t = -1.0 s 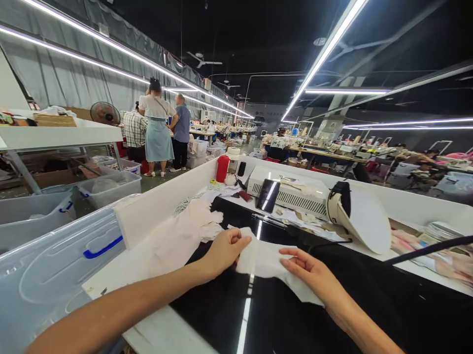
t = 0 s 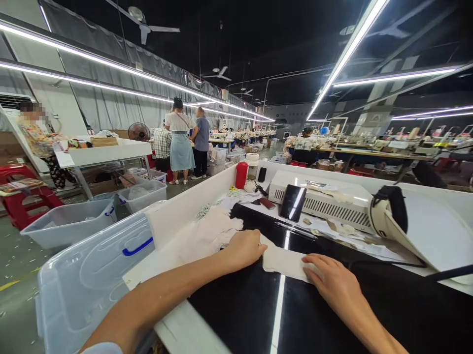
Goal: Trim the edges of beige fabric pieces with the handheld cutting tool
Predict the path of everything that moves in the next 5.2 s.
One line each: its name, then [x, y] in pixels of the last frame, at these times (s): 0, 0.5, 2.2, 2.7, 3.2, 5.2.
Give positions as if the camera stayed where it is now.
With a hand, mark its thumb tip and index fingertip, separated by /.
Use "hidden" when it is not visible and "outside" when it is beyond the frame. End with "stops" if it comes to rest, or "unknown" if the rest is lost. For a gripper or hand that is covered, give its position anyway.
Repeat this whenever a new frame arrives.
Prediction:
beige fabric piece: [287, 262] [297, 266] stops
beige fabric piece: hidden [211, 242] [222, 260] [235, 285] [257, 317] [273, 323]
left hand: [265, 247]/[260, 246] [211, 236]/[206, 233] [222, 237]/[220, 233] [235, 260]/[232, 253] [252, 287]/[244, 277] [271, 312]/[266, 319]
right hand: [308, 266]/[302, 262] [290, 295]/[284, 292] unknown

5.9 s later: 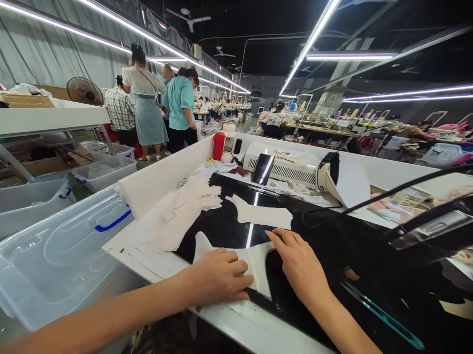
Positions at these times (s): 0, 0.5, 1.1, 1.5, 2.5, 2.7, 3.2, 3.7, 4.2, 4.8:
beige fabric piece: [240, 264] [238, 260] [235, 254] stops
black corded handheld cutting tool: [421, 234] [421, 234] [419, 233] [399, 246] [362, 243] [360, 247] [361, 249] [356, 250] [351, 248] [359, 247]
left hand: [248, 299]/[247, 280] [248, 293]/[246, 277] [248, 290]/[254, 273] [264, 292]/[257, 288] [269, 289]/[266, 291] [271, 287]/[266, 289] [268, 284]/[269, 288] [267, 290]/[270, 295] [265, 296]/[270, 296] [265, 294]/[269, 294]
right hand: [289, 250]/[266, 234] [301, 271]/[282, 254] [380, 232]/[410, 209] [343, 250]/[362, 233] [318, 255]/[338, 236] [320, 259]/[341, 239] [322, 262]/[340, 241] [324, 262]/[341, 241] [323, 259]/[341, 241] [328, 256]/[347, 238]

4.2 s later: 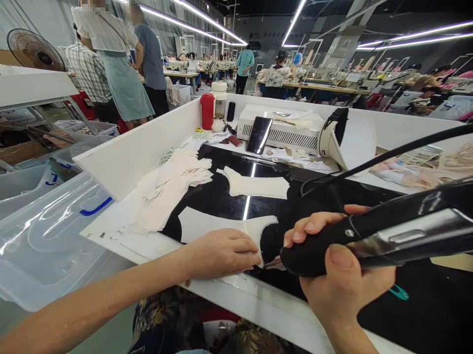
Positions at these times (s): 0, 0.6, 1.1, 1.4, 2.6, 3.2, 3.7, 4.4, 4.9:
beige fabric piece: [226, 230] [224, 230] [224, 230] [224, 230] [225, 246] [218, 244] stops
black corded handheld cutting tool: [384, 233] [395, 231] [384, 225] [380, 225] [435, 230] [386, 199] [379, 198] stops
left hand: [256, 266]/[261, 264] [256, 265]/[260, 263] [255, 264]/[261, 264] [255, 264]/[260, 264] [249, 295]/[256, 288] [270, 261]/[278, 253] [265, 254]/[275, 247] stops
right hand: [323, 235]/[347, 211] [331, 232]/[355, 208] [319, 230]/[346, 206] [316, 225]/[342, 206] [356, 227]/[387, 207] [325, 201]/[351, 200] [324, 199]/[351, 199] [324, 198]/[347, 203] [324, 198]/[346, 202]

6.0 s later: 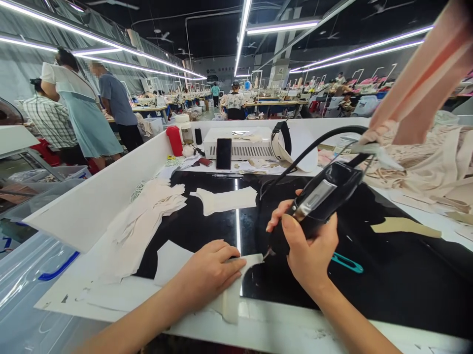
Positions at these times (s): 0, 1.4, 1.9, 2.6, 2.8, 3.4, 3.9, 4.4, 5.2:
beige fabric piece: [204, 271] [207, 271] [207, 271] [206, 271] [207, 270] [210, 264] stops
black corded handheld cutting tool: [318, 202] [309, 196] [306, 203] [311, 202] [317, 205] [325, 218] [327, 223] [307, 203] [291, 202]
left hand: [242, 271]/[247, 265] [243, 271]/[248, 265] [242, 271]/[248, 265] [242, 272]/[248, 264] [233, 271]/[246, 261] [226, 273]/[238, 272] [259, 320]/[253, 272] [262, 331]/[254, 271] [257, 329]/[253, 276]
right hand: [278, 213]/[297, 206] [274, 204]/[291, 192] [271, 215]/[287, 197] [277, 212]/[293, 197] [277, 216]/[296, 200] [276, 227]/[304, 220] [276, 233]/[302, 226] [268, 213]/[289, 196] [255, 212]/[272, 205]

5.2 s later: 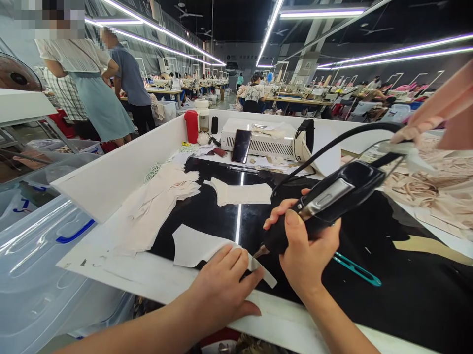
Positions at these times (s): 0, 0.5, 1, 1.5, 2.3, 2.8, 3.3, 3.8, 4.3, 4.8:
black corded handheld cutting tool: [327, 203] [340, 218] [327, 206] [312, 201] [353, 214] [358, 221] [351, 221] [349, 221] [347, 224] [343, 227]
left hand: [260, 319]/[262, 270] [256, 313]/[257, 273] [256, 323]/[257, 274] [258, 327]/[257, 274] [222, 266]/[235, 261] [229, 276]/[231, 266] [239, 278]/[240, 286] [245, 280]/[254, 274] [248, 289]/[251, 274] [245, 285]/[251, 273]
right hand: [282, 208]/[301, 203] [284, 222]/[312, 208] [278, 211]/[303, 197] [273, 207]/[295, 193] [306, 216]/[328, 197] [305, 229]/[323, 208] [295, 229]/[315, 210] stops

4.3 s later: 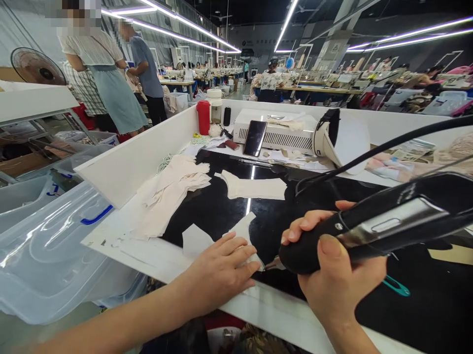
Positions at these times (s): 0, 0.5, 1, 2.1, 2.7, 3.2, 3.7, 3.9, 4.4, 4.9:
beige fabric piece: [225, 246] [226, 248] [227, 247] [230, 251] [236, 260] [236, 264] [237, 264] [238, 264] [242, 273] [227, 280]
black corded handheld cutting tool: [378, 224] [372, 227] [361, 219] [340, 199] [359, 217] [361, 216] [341, 199] [341, 199] [344, 207] [336, 205]
left hand: [255, 281]/[259, 267] [253, 277]/[260, 266] [255, 278]/[260, 267] [260, 298]/[264, 269] [258, 286]/[257, 270] [250, 283]/[257, 268] [249, 284]/[257, 267] [247, 281]/[256, 266] [251, 287]/[253, 264] [237, 262]/[247, 253]
right hand: [316, 229]/[340, 208] [312, 227]/[337, 206] [315, 217]/[340, 197] [294, 205]/[319, 187] [305, 223]/[329, 203] [304, 220]/[326, 201] [290, 207]/[314, 192] [288, 204]/[311, 189] [287, 214]/[311, 198] [282, 215]/[306, 209]

